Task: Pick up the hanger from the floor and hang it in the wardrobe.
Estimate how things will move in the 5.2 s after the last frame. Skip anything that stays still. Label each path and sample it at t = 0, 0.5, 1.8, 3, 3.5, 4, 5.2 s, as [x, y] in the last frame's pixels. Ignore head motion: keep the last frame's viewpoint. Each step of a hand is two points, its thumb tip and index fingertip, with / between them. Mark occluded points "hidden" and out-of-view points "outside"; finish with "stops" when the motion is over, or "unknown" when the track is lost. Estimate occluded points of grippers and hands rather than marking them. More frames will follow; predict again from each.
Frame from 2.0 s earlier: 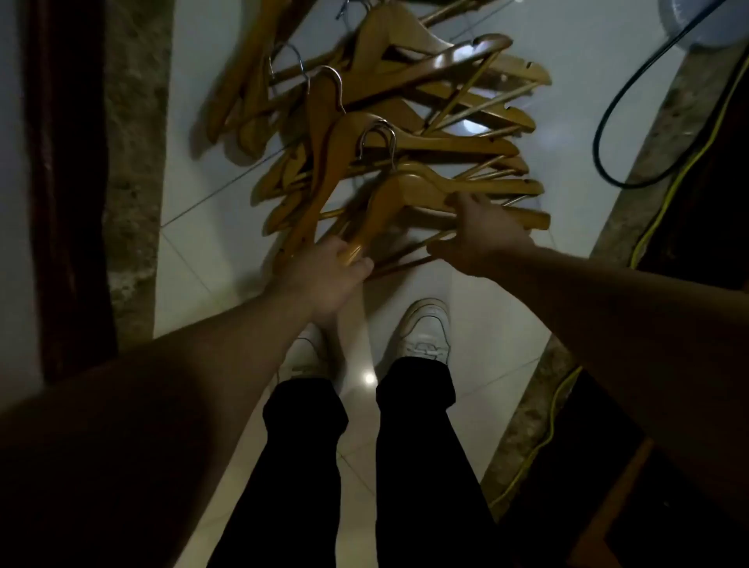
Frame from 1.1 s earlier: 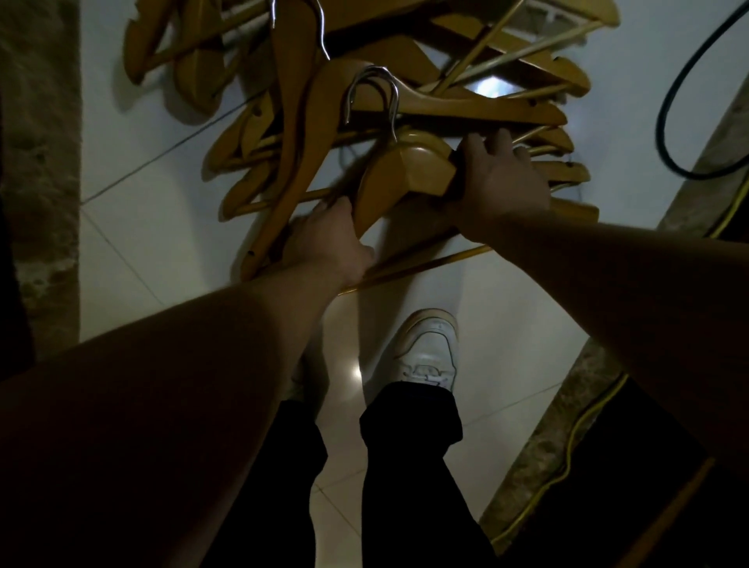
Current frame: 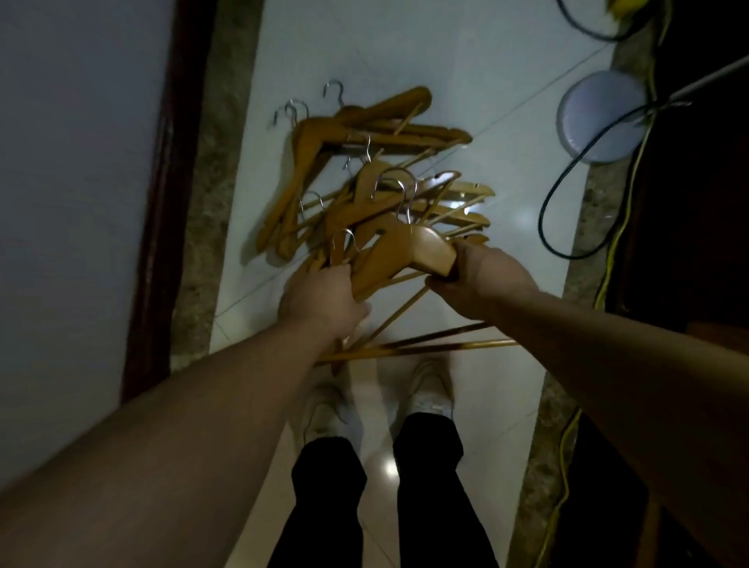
wooden hanger: [404, 252] [458, 28] hidden hidden hidden hidden hidden
wooden hanger: [439, 240] [503, 57] hidden hidden hidden hidden hidden
left hand: [373, 300]/[353, 280] [354, 170]/[326, 151] unknown
right hand: [427, 278]/[440, 258] [488, 152]/[551, 90] unknown

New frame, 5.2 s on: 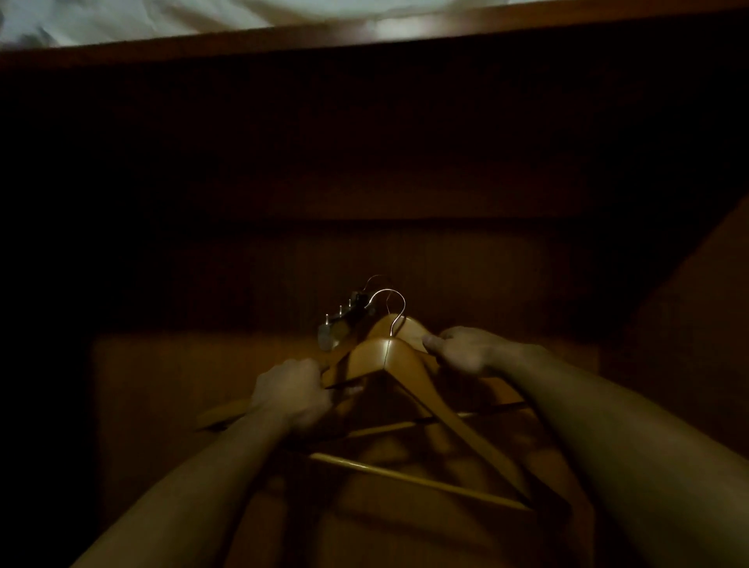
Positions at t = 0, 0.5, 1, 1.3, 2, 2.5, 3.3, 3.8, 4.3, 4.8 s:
wooden hanger: [384, 360] [382, 361] [380, 360] [377, 332] [354, 359] [353, 359] [354, 367] [354, 367] [354, 367] hidden
wooden hanger: [407, 333] [387, 337] [369, 341] [364, 361] [364, 361] [364, 361] [364, 361] [364, 361] [364, 361] hidden
left hand: [362, 381]/[330, 389] [362, 381]/[333, 386] [363, 380]/[333, 388] [374, 351]/[345, 355] [340, 379]/[317, 373] [325, 380]/[303, 365] [233, 433]/[213, 401] outside unknown

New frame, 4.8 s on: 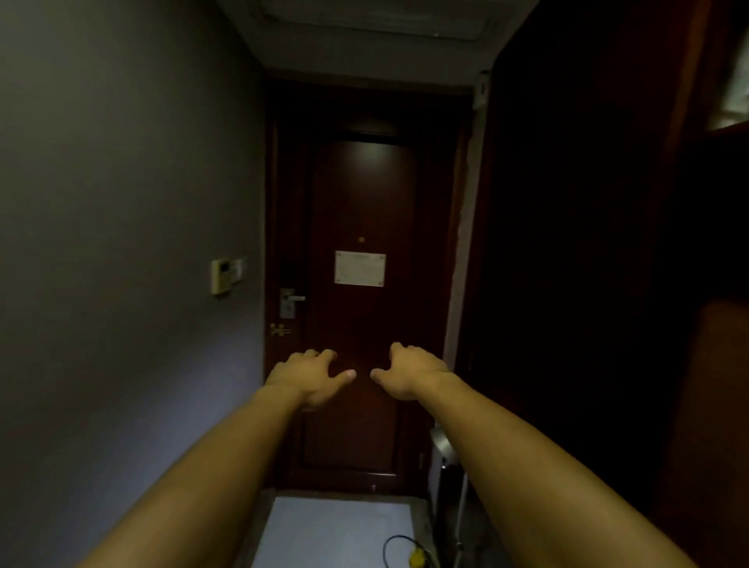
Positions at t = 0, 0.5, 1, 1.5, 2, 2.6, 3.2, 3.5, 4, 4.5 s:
left hand: [353, 370]/[332, 350] [205, 402]/[192, 380] [206, 467]/[201, 449] [248, 502]/[237, 493] [270, 545]/[258, 556] outside outside outside outside outside
right hand: [373, 369]/[393, 351] [242, 406]/[273, 386] [243, 467]/[276, 453] [281, 499]/[304, 487] [307, 543]/[324, 544] outside outside outside outside outside

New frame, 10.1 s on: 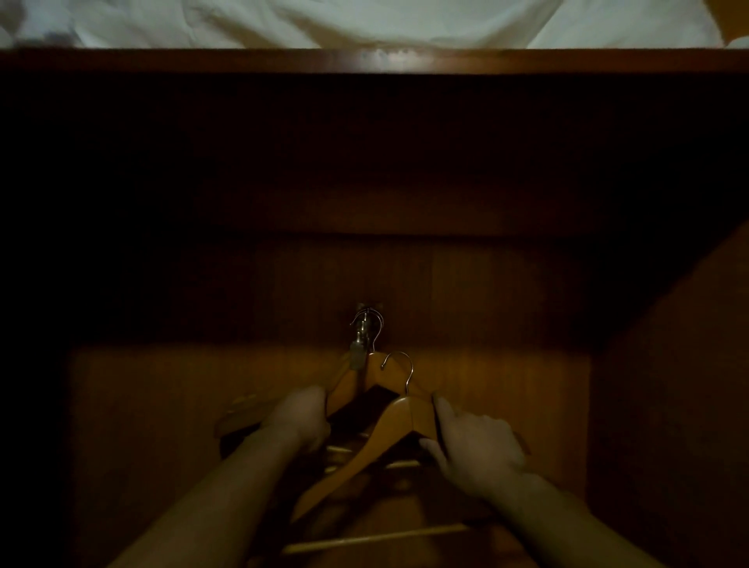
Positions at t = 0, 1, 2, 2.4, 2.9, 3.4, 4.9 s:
wooden hanger: [410, 417] [378, 372] [377, 379] [377, 379] [377, 379] [377, 379] hidden
left hand: [322, 422]/[327, 404] [341, 399]/[325, 367] [325, 419]/[310, 388] [337, 445]/[313, 393] outside/[304, 456] unknown
right hand: [416, 430]/[427, 392] [376, 384]/[394, 362] [384, 419]/[407, 391] [401, 426]/[427, 393] [446, 537]/[474, 462] unknown

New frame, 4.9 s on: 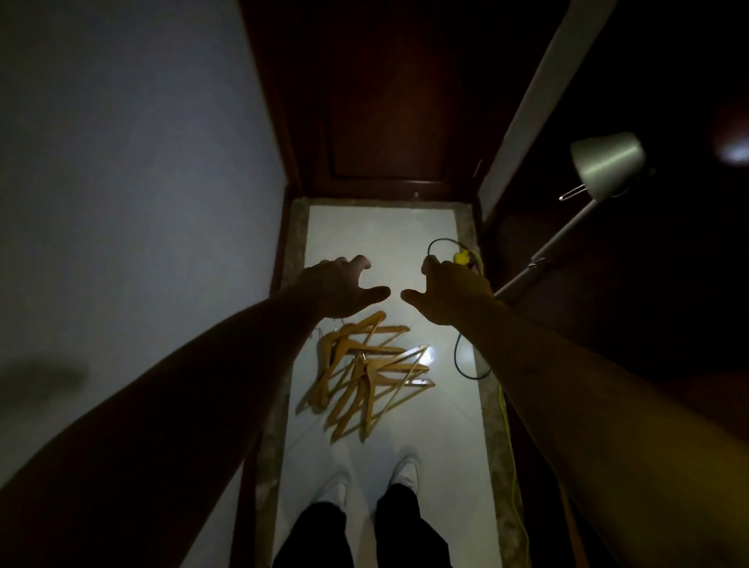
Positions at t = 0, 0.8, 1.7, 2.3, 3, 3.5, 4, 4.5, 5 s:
wooden hanger: [373, 368] [373, 368] [373, 368] [373, 365] [363, 353] [346, 345] [345, 346] [356, 340] [363, 296]
wooden hanger: [345, 345] [345, 345] [345, 345] [345, 345] [346, 344] [336, 349] [335, 351] [349, 346] [354, 300]
left hand: [389, 288]/[365, 263] [356, 335]/[337, 329] [371, 362]/[358, 364] [376, 377]/[368, 378] [359, 371]/[354, 365] [339, 359]/[335, 357] [337, 364]/[334, 361] [344, 356]/[341, 352] [342, 318]/[344, 316]
right hand: [401, 289]/[427, 268] [398, 341]/[397, 326] [390, 368]/[386, 356] [379, 373]/[377, 356] [369, 355]/[372, 347] [358, 349]/[355, 339] [355, 352]/[353, 340] [362, 350]/[364, 337] [379, 313]/[381, 307]

